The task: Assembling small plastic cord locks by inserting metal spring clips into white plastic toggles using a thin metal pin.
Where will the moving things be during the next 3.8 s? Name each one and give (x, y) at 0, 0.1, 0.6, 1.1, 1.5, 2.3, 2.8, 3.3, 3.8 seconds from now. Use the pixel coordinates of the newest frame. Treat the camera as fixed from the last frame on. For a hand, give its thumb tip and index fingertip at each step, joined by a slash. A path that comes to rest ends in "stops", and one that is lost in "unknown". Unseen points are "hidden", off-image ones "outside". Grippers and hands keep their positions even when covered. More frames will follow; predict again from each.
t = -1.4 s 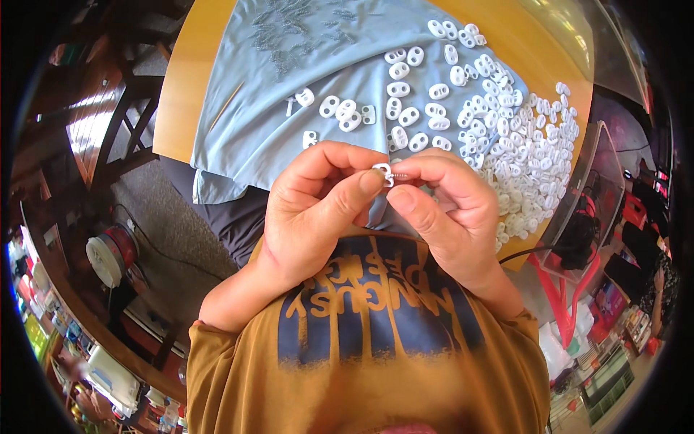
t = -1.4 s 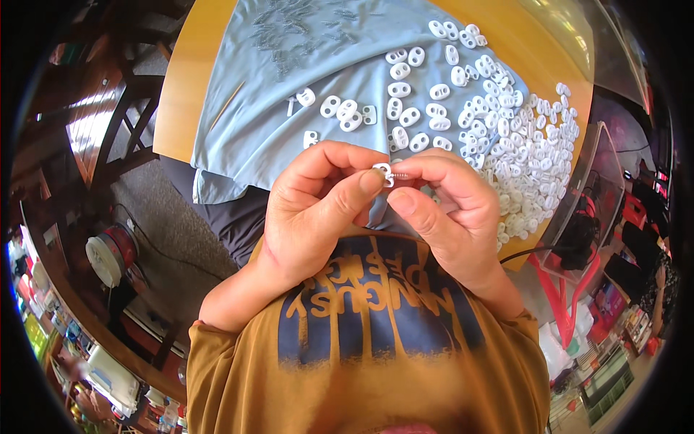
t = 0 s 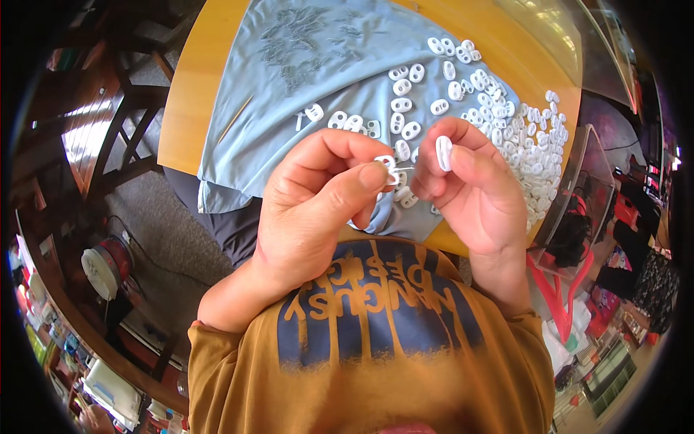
white plastic cord lock plunger: (386, 170) (398, 170) (408, 176) (403, 174) (407, 175) (410, 176) (412, 176) (437, 204) (447, 215)
small metal coil spring: (404, 169) (416, 169) (424, 174) (417, 173) hidden hidden hidden hidden hidden
white oval cord lock housing: (444, 153) (440, 158) (434, 169) (434, 168) (425, 173) (429, 169) (424, 170) (444, 193) (451, 208)
left hand: (370, 166)/(375, 152) (383, 170)/(388, 152) (397, 176)/(400, 164) (394, 174)/(398, 163) (397, 182)/(400, 166) unknown
right hand: (457, 153)/(436, 132) (455, 159)/(429, 138) (441, 178)/(428, 147) (442, 177)/(429, 147) (429, 182)/(424, 151) (431, 176)/(429, 140) (424, 194)/(427, 151) (437, 220)/(438, 158) (456, 233)/(439, 176)

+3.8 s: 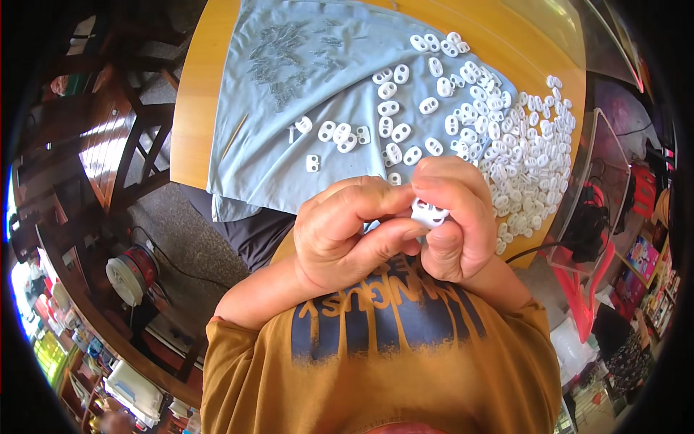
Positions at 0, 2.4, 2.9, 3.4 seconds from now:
left hand: (416, 231)/(406, 199) (331, 215)/(342, 212) (354, 208)/(375, 209) (360, 244)/(379, 236)

